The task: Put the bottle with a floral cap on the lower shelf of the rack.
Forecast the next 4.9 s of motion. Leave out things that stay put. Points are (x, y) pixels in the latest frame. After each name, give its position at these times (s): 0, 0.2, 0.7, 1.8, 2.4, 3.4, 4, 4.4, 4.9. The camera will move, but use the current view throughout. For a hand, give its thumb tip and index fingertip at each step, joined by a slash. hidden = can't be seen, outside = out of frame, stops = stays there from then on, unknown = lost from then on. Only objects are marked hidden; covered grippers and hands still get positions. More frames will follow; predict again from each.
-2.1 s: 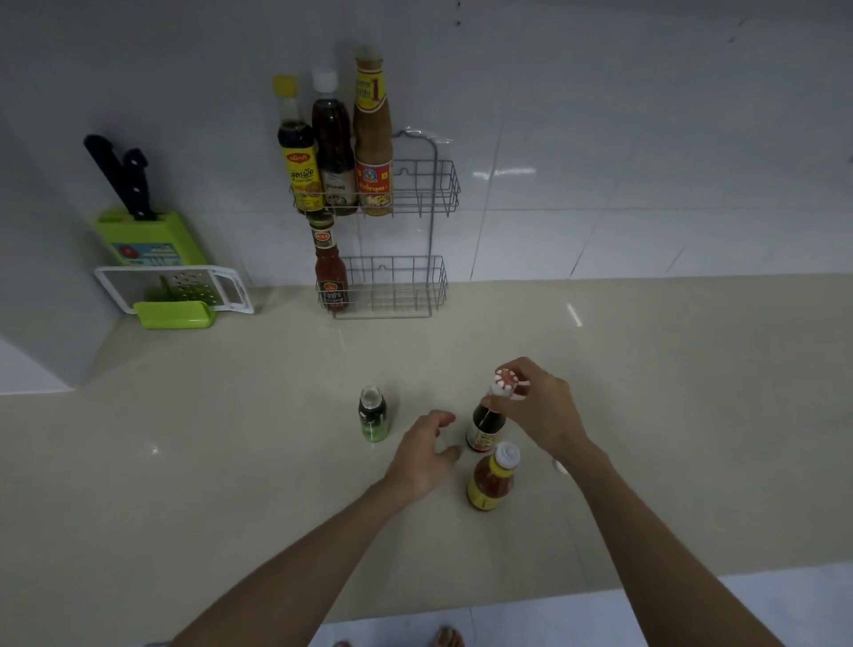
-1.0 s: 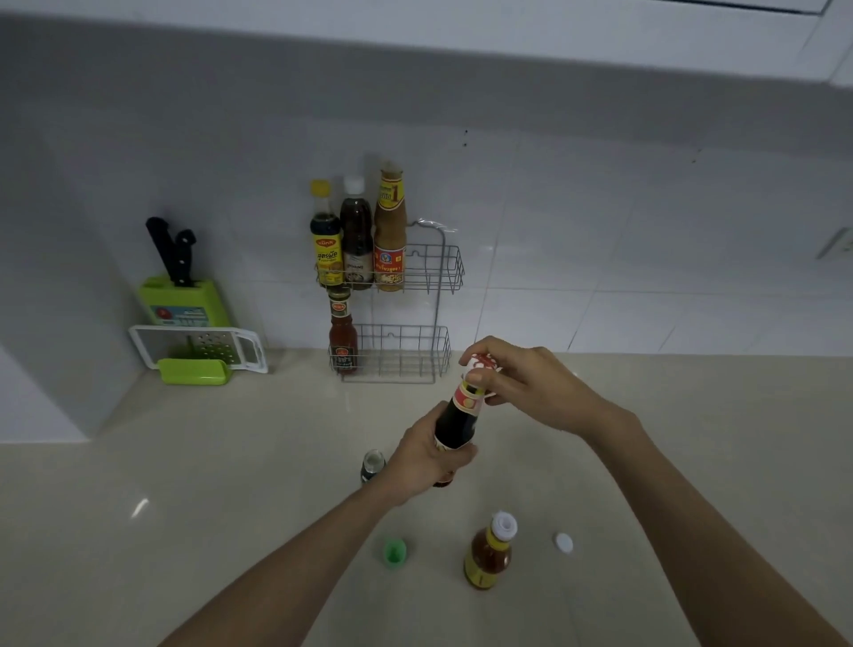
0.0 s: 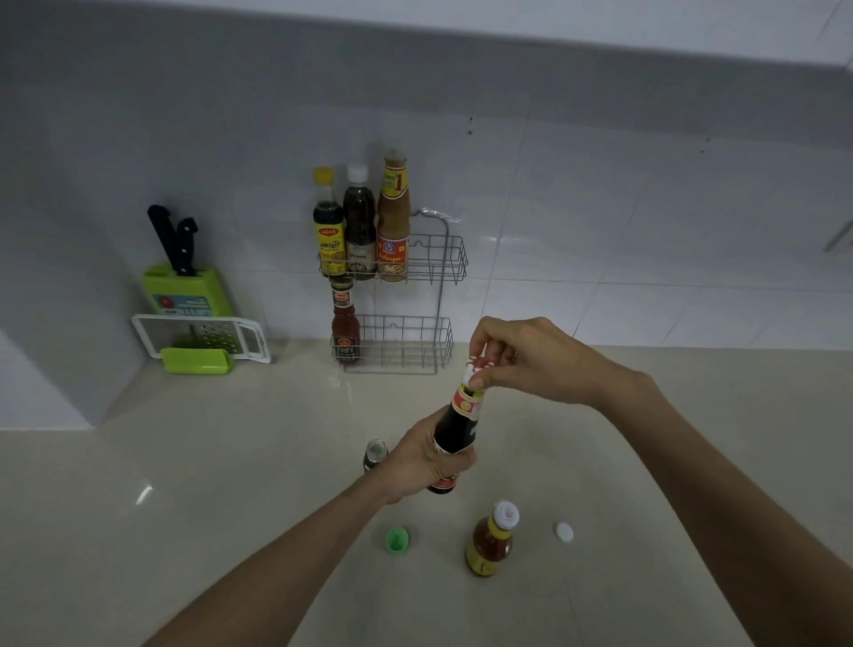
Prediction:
dark sauce bottle with floral cap: (457, 427) (457, 433) (464, 426) (451, 375) (384, 341) (374, 326) stops
left hand: (479, 455)/(478, 432) (478, 463)/(480, 442) (486, 456)/(487, 434) (474, 419)/(461, 376) (375, 374)/(369, 346) (345, 365)/(341, 331) (338, 318)/(342, 295) (340, 322)/(344, 305) (339, 325)/(345, 308)
right hand: (468, 381)/(475, 357) (485, 389)/(473, 366) (469, 374)/(490, 366) (455, 336)/(463, 336) (372, 328)/(390, 320) (364, 311)/(380, 311) (356, 312)/(373, 311) stops

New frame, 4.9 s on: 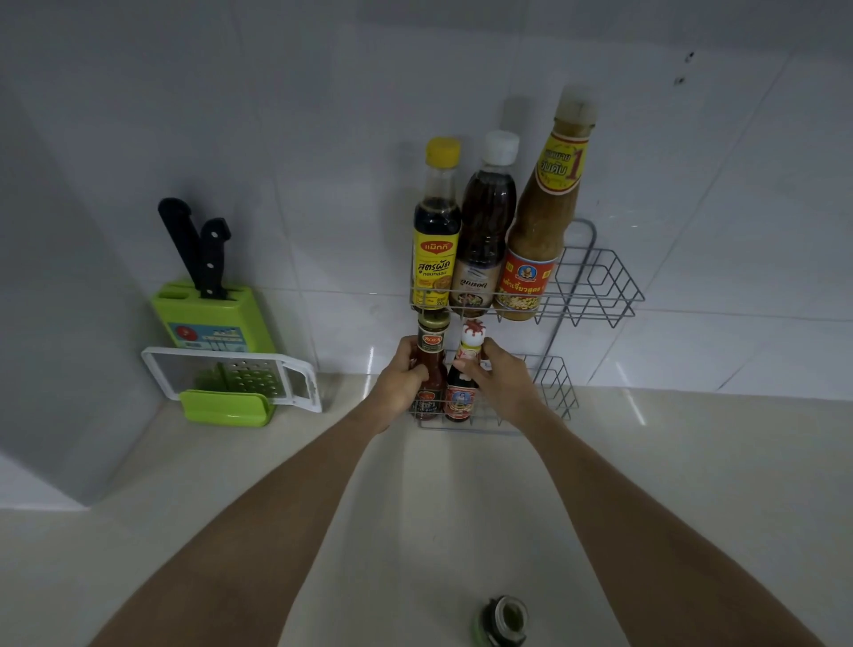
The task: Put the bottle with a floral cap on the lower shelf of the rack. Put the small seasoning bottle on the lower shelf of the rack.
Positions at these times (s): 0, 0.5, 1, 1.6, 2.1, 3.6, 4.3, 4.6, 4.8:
left hand: (424, 374)/(430, 347) (426, 382)/(420, 340) (451, 443)/(436, 394) outside outside outside outside outside outside
right hand: (454, 359)/(469, 358) (459, 374)/(487, 348) (535, 434)/(557, 400) outside outside outside outside outside outside

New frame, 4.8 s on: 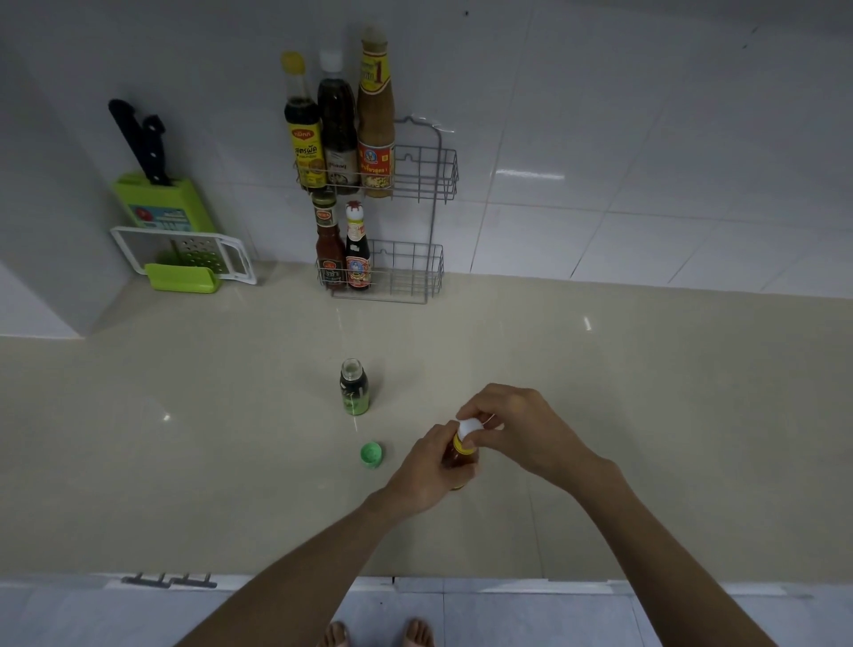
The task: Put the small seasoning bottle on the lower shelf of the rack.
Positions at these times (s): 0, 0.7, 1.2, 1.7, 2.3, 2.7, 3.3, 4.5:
small orange sauce bottle with yellow label: (461, 452) (462, 452) (459, 453) (460, 458) (457, 351) (402, 254) (383, 240) (381, 254)
small white bottle cap: (469, 427) (469, 425) (471, 423) (472, 428) (462, 306) (422, 226) (392, 214) (382, 216)
left hand: (475, 464)/(473, 444) (474, 466)/(469, 448) (480, 467)/(464, 448) (482, 480)/(475, 446) (468, 371)/(469, 337) (346, 291)/(337, 252) (341, 287)/(335, 251) (319, 328)/(332, 289)
right hand: (466, 440)/(460, 421) (461, 439)/(466, 424) (455, 431)/(480, 428) (456, 439)/(475, 428) (455, 346)/(461, 321) (401, 251)/(415, 240) (378, 233)/(387, 222) (382, 285)/(382, 269)

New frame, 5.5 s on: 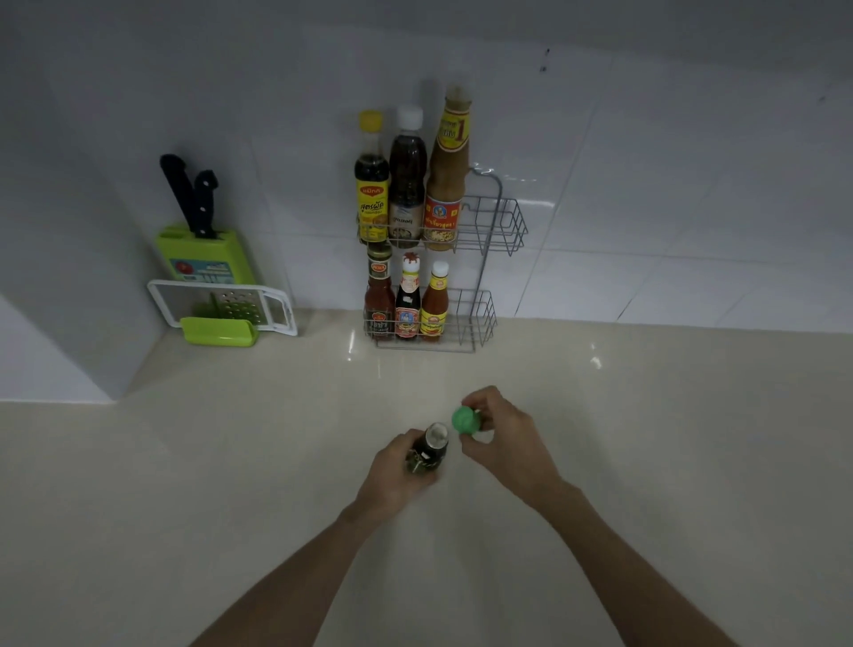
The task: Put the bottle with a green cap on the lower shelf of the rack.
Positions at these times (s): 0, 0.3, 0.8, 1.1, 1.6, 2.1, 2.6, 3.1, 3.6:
small dark bottle with green label: (426, 451) (434, 438) (449, 434) (459, 448) (465, 434) (467, 434) (461, 432) (462, 361) (476, 297)
green bottle cap: (465, 420) (465, 410) (471, 408) (480, 415) (486, 401) (487, 400) (480, 396) (482, 332) (492, 284)
left hand: (439, 474)/(437, 442) (447, 466)/(445, 424) (462, 465)/(458, 424) (475, 470)/(471, 430) (484, 456)/(476, 417) (483, 453)/(475, 411) (478, 452)/(469, 413) (472, 395)/(453, 353) (443, 358)/(431, 305)
right hand: (464, 440)/(466, 409) (479, 405)/(444, 385) (476, 419)/(456, 395) (487, 426)/(462, 404) (484, 423)/(469, 387) (467, 406)/(504, 391) (475, 407)/(477, 385) (467, 340)/(476, 327) (482, 292)/(489, 277)

